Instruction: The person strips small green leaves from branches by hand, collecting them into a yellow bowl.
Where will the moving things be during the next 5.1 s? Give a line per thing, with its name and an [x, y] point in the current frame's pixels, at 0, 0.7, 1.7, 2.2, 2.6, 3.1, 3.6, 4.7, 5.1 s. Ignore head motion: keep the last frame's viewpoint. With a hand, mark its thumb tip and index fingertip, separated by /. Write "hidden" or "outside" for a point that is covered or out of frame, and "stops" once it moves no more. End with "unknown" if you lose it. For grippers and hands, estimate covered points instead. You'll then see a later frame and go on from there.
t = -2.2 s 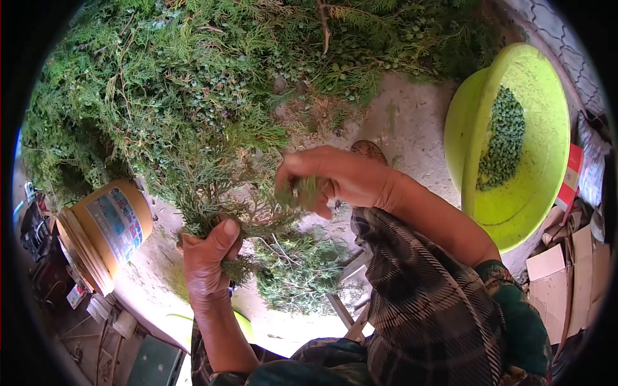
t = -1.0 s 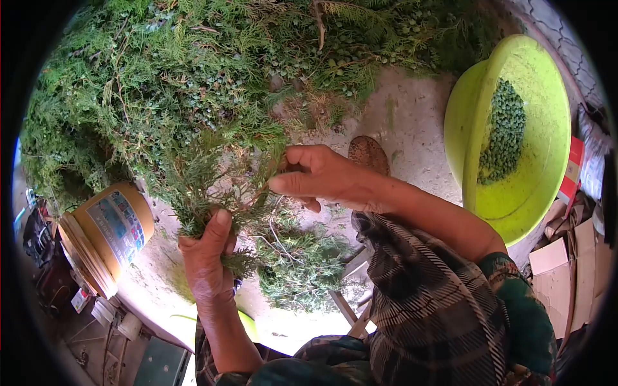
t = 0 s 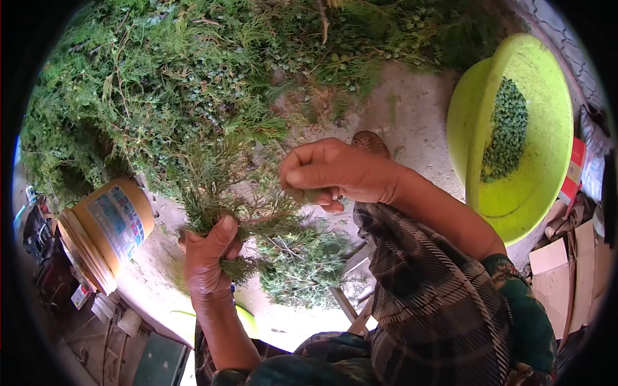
leafy cypress branch: [222, 198] [197, 211] [239, 218] [323, 259] hidden hidden hidden hidden hidden
handful of small green cypress cones: [313, 196] [349, 215] [324, 179] [311, 161] [315, 153] [313, 164] [308, 172] [306, 178] [305, 181]
left hand: [233, 215]/[224, 206] [187, 211]/[195, 215] [262, 224]/[271, 216] [295, 285]/[307, 275] [239, 175]/[240, 178] [272, 164]/[269, 163] [245, 144]/[242, 142] [280, 186]/[268, 170] [270, 170]/[268, 168]
right hand: [295, 174]/[292, 184] [319, 209]/[321, 210] [256, 220]/[255, 216] [299, 144]/[287, 149] [302, 126]/[303, 150] [302, 145]/[298, 159] [296, 156]/[292, 170] [276, 183]/[286, 187] [291, 171]/[294, 180]

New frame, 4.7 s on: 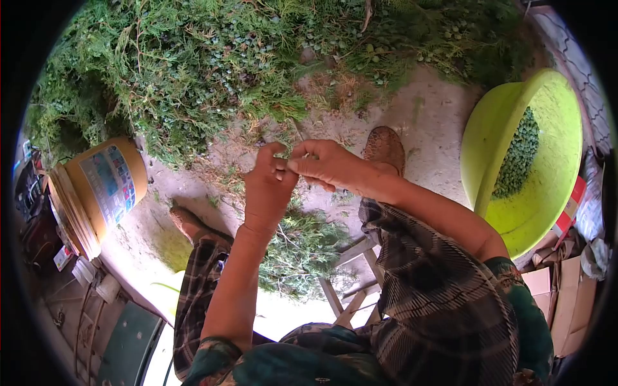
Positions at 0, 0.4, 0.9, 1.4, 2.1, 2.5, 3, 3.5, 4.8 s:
handful of small green cypress cones: [322, 163] [321, 166] hidden hidden [337, 146] [384, 106] [374, 127] [372, 130] [328, 146]
left hand: [294, 167]/[283, 149] [285, 149]/[283, 146] [237, 113]/[229, 106] [281, 147]/[282, 142] [314, 143]/[319, 151] [329, 100]/[327, 96] [322, 83]/[319, 70] [255, 96]/[251, 89] [302, 133]/[293, 121]
right hand: [293, 163]/[300, 169] [309, 153]/[308, 163] [335, 122]/[336, 120] [313, 140]/[307, 132] [324, 128]/[324, 137] [387, 79]/[380, 97] [375, 105]/[364, 115] [371, 101]/[366, 119] [316, 126]/[316, 130]

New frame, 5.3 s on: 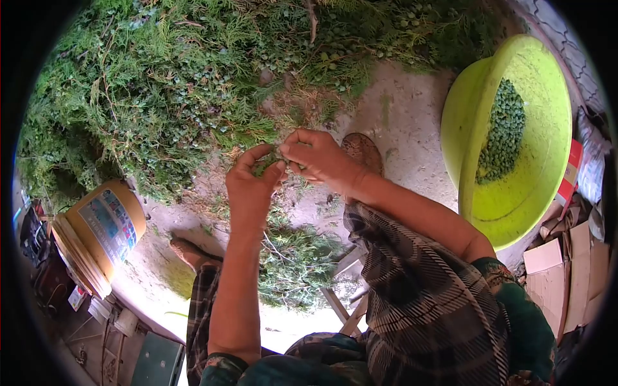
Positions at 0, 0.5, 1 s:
handful of small green cypress cones: [295, 165] [296, 162] [531, 171]
small green cypress sprig: [265, 162] [262, 173] [252, 180]
left hand: [282, 163]/[269, 147] [285, 172]/[275, 154] [277, 177]/[271, 165]
right hand: [284, 149]/[287, 155] [292, 148]/[296, 154] [544, 142]/[529, 140]

